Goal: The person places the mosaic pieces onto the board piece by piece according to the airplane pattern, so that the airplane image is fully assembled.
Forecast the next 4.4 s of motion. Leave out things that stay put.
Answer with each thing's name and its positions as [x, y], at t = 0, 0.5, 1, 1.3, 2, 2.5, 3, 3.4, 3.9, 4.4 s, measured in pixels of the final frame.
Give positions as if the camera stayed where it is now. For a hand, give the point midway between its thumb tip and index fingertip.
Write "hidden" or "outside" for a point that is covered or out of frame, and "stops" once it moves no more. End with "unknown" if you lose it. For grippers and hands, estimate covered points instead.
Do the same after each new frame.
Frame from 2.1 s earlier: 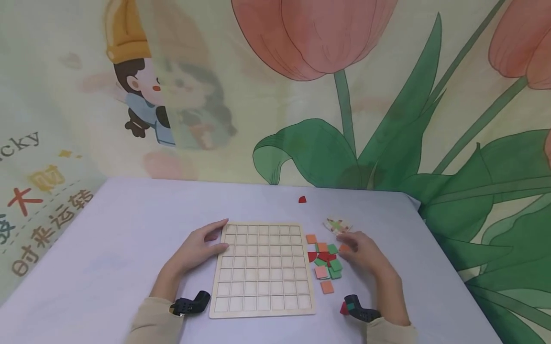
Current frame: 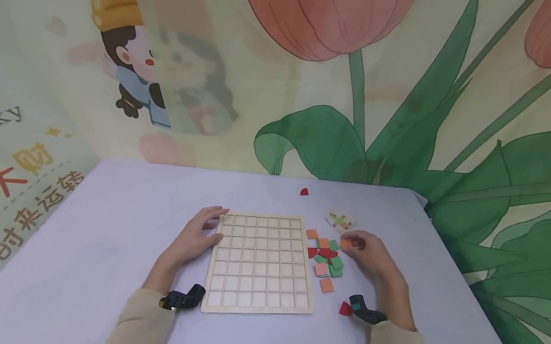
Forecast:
orange square tile: [346, 245] [346, 245] [348, 243] [349, 243] [345, 241] [328, 236] [343, 243] stops
right hand: [341, 243] [341, 246] [342, 243] [343, 243] [341, 238] [327, 235] [341, 243] [321, 241] [309, 197] [302, 195]

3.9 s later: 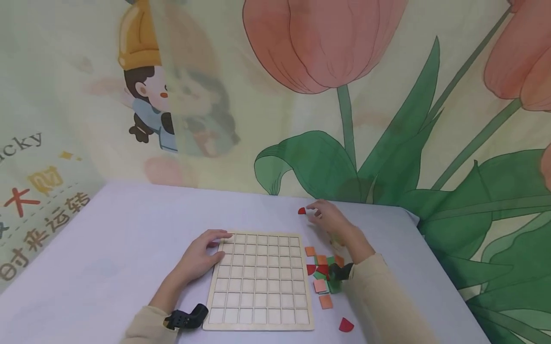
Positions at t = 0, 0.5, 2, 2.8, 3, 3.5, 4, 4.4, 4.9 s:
red quarter-circle tile: [302, 211] [302, 211] [296, 260] stops
orange square tile: [339, 260] [339, 260] [339, 260] [339, 260] [339, 260] [339, 260] [339, 260] [340, 261] [307, 266]
right hand: [306, 215] [300, 214] [290, 264] [294, 264] [294, 265] [308, 258] [338, 261] [336, 264] [304, 270]

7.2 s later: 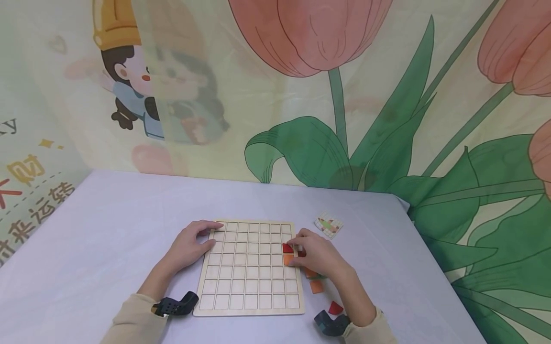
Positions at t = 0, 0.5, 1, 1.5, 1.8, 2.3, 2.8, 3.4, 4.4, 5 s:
red quarter-circle tile: [301, 253] [301, 253] [301, 253] [301, 253] [301, 253] [303, 255] [291, 265] [289, 272] stops
right hand: [287, 256] [299, 245] [302, 239] [303, 239] [300, 256] [300, 258] [290, 265] [287, 272] [308, 253] [311, 247]

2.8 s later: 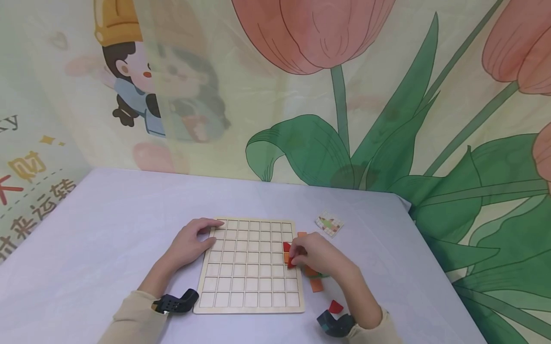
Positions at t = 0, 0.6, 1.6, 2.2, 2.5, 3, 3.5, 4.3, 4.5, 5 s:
orange square tile: hidden hidden [315, 244] [314, 243] [314, 241] [288, 249] [278, 259] [277, 270] stops
right hand: [291, 264] [287, 271] [308, 252] [311, 246] [310, 242] [286, 251] [276, 262] [275, 272] stops

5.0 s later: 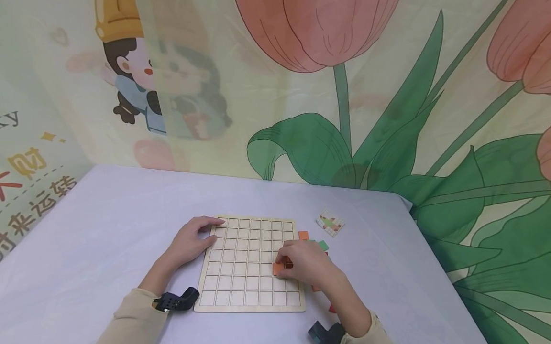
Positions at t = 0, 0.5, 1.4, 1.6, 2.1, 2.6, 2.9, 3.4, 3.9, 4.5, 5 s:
orange square tile: [303, 235] [303, 235] [303, 235] [303, 235] [303, 235] [303, 235] [303, 234] [287, 242] [280, 253] stops
right hand: [276, 273] [276, 272] [282, 257] [298, 239] [302, 236] [303, 237] [303, 237] [288, 242] [281, 254] [280, 257] [280, 258]

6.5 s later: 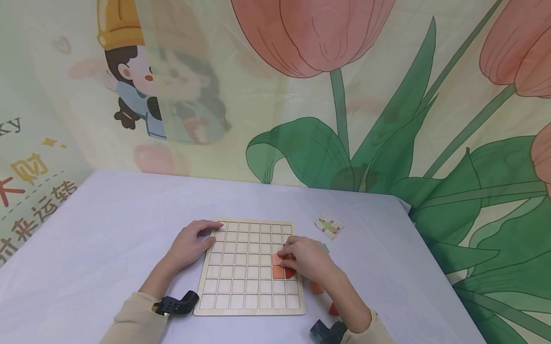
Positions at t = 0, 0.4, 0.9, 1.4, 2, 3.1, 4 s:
green square tile: hidden hidden hidden [310, 246] [310, 246] [313, 245] [281, 258]
right hand: [278, 262] [278, 264] [301, 248] [310, 270] [305, 274] [311, 248] [279, 258]

